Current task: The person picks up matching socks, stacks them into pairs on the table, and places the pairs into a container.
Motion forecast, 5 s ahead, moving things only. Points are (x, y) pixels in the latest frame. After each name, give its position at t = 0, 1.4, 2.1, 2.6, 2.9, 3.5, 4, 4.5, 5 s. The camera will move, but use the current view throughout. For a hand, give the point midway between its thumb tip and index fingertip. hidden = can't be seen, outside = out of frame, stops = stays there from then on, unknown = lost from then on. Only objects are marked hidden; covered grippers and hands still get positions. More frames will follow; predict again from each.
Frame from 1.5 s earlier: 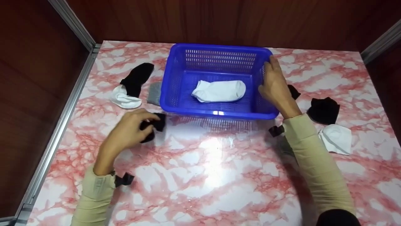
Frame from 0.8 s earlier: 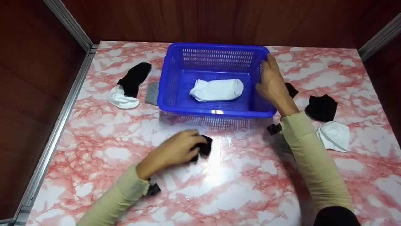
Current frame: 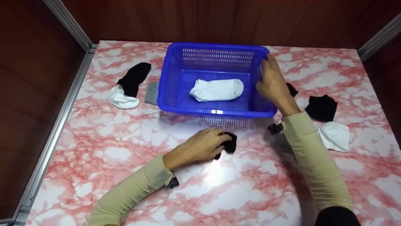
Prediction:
black ankle sock: (227, 144) (220, 146) (222, 145) (222, 143) (221, 137) (222, 137) (225, 145) stops
left hand: (231, 141) (198, 148) (206, 153) (207, 143) (206, 135) (205, 132) (205, 136) (214, 141) (211, 141)
right hand: (264, 67) (248, 148) (243, 151) (245, 150) (243, 138) (247, 138) (248, 136) (245, 139) (247, 140)

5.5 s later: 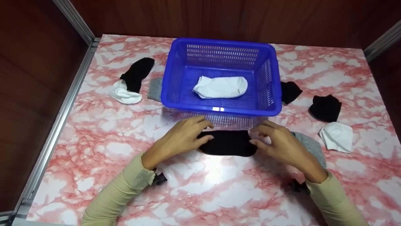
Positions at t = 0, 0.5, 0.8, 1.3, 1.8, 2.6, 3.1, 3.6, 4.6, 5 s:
black ankle sock: (325, 108) (325, 108) (325, 108) (325, 108) (324, 108) (322, 109) (320, 105) (309, 109) (238, 156) (231, 161)
left hand: (216, 130) (211, 103) (206, 85) (195, 65) (186, 61) (177, 62) (177, 62) (177, 62) (193, 70) (223, 120)
right hand: (255, 135) (276, 118) (298, 105) (320, 96) (340, 99) (335, 103) (330, 99) (321, 104) (248, 147) (241, 143)

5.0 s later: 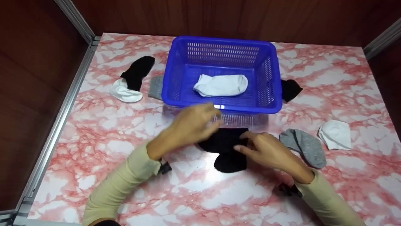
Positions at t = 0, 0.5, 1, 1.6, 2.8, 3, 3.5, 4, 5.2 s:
black ankle sock: (232, 158) (233, 156) (230, 151) (230, 147) (228, 138) (227, 138) (225, 139) (224, 139) (231, 126)
left hand: (223, 117) (225, 152) (215, 142) (208, 144) (211, 130) (210, 132) (206, 131) (205, 131) (207, 113)
right hand: (241, 141) (245, 145) (248, 139) (252, 139) (254, 132) (250, 131) (250, 133) (249, 134) (260, 121)

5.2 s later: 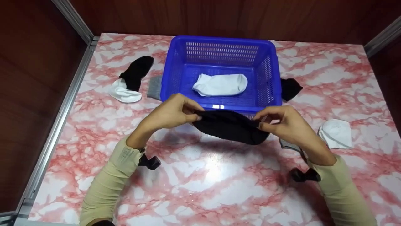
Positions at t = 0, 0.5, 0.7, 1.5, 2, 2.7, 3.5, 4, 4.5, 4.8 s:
black ankle sock: (230, 126) (230, 106) (230, 100) (227, 85) (223, 82) (221, 79) (220, 83) stops
left hand: (206, 114) (207, 95) (207, 90) (206, 75) (203, 76) (204, 72) (202, 77) stops
right hand: (260, 121) (259, 100) (259, 94) (254, 76) (245, 72) (242, 68) (242, 76) (243, 76) (243, 76) (243, 73)

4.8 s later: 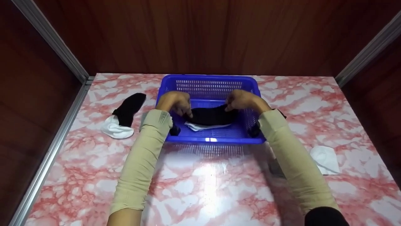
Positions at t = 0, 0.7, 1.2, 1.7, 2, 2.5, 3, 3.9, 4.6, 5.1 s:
black ankle sock: (128, 109) (128, 109) (128, 109) (128, 109) (128, 109) (131, 110) (132, 112) (134, 110) (145, 102) (171, 117)
left hand: (193, 114) (191, 95) (169, 79) (143, 85) (136, 94) (132, 104) (132, 108) (132, 103) (144, 94) (169, 105)
right hand: (230, 106) (242, 93) (255, 91) stops

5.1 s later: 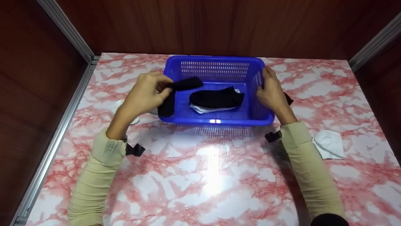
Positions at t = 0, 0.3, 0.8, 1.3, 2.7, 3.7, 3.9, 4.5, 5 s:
black ankle sock: (175, 89) (182, 114) (212, 131) (218, 151) (215, 147) stops
left hand: (174, 85) (190, 100) (212, 125) (216, 146) (202, 146) (202, 142) (202, 143) (199, 140) (200, 139)
right hand: (265, 74) (264, 74) (265, 73) (253, 111) (236, 151) (240, 145) (240, 145) (242, 143) (241, 142)

